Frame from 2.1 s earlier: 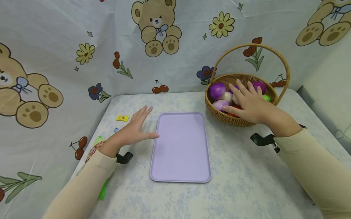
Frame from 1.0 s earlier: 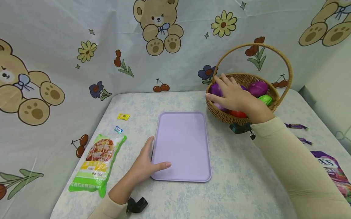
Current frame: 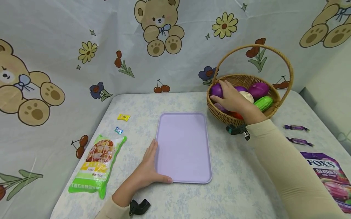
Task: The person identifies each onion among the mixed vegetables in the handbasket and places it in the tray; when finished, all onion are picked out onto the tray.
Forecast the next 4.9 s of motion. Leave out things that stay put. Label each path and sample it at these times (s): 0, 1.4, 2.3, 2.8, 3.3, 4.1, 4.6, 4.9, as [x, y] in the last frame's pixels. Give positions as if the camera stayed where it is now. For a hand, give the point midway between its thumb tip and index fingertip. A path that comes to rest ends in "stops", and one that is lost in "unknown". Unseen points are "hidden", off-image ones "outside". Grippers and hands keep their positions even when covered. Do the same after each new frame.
dark purple onion: [217, 91] [216, 88] [197, 121] [196, 148] [197, 160] [200, 164] stops
right hand: [218, 88] [218, 87] [200, 122] [201, 147] [203, 160] [205, 162] [206, 154] [208, 140]

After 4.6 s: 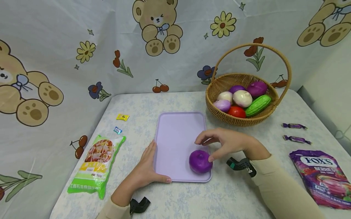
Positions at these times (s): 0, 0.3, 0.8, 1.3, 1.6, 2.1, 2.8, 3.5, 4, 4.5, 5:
light purple onion: [222, 106] [222, 106] [222, 106] [222, 106] [222, 106] [222, 106] [221, 105] [222, 102] [220, 92] [211, 97] [200, 119]
right hand: [205, 152] [207, 139] [217, 102] [225, 88] [226, 88] [222, 96] [222, 103] [223, 100] [224, 91] [215, 96] [204, 118]

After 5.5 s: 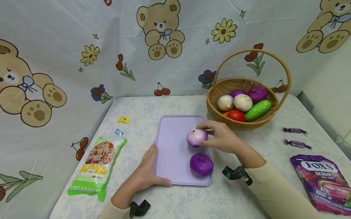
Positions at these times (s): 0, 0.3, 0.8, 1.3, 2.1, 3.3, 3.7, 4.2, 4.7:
right hand: [200, 136] [200, 141] [202, 138] [204, 125] [237, 85] [240, 96] [240, 100] stops

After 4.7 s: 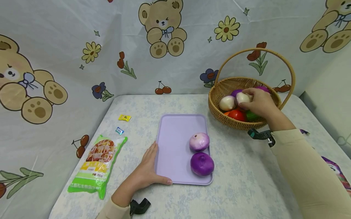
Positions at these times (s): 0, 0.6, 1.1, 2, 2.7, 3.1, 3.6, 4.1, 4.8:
white and purple onion: [243, 99] [237, 94] [217, 98] [197, 118] [197, 124] [197, 125] stops
right hand: [243, 98] [237, 93] [219, 97] [197, 119] [198, 123] [198, 123] [198, 119] [208, 103] [227, 84]

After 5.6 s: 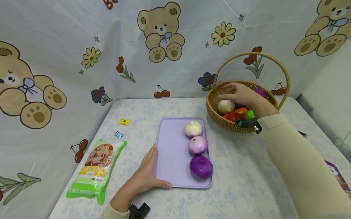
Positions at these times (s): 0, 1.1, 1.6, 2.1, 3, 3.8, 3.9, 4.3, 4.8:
white and purple onion: [226, 106] [224, 107] [222, 104] [222, 97] [188, 126] [176, 167] [176, 167] [175, 165] [173, 164]
right hand: [224, 92] [225, 104] [225, 100] [225, 92] [190, 123] [175, 163] [174, 163] [173, 159] [174, 157]

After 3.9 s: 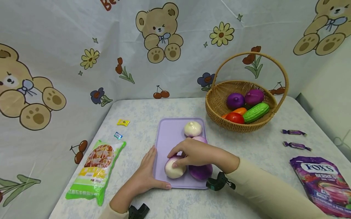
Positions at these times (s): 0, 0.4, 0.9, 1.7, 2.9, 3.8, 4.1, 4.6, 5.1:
magenta onion: [254, 97] [254, 97] [254, 97] [254, 97] [254, 97] [245, 98] [243, 98] [240, 94] [219, 97]
right hand: [173, 164] [172, 160] [173, 157] [202, 112] [245, 83] [248, 97] [247, 98] [243, 92] [221, 96]

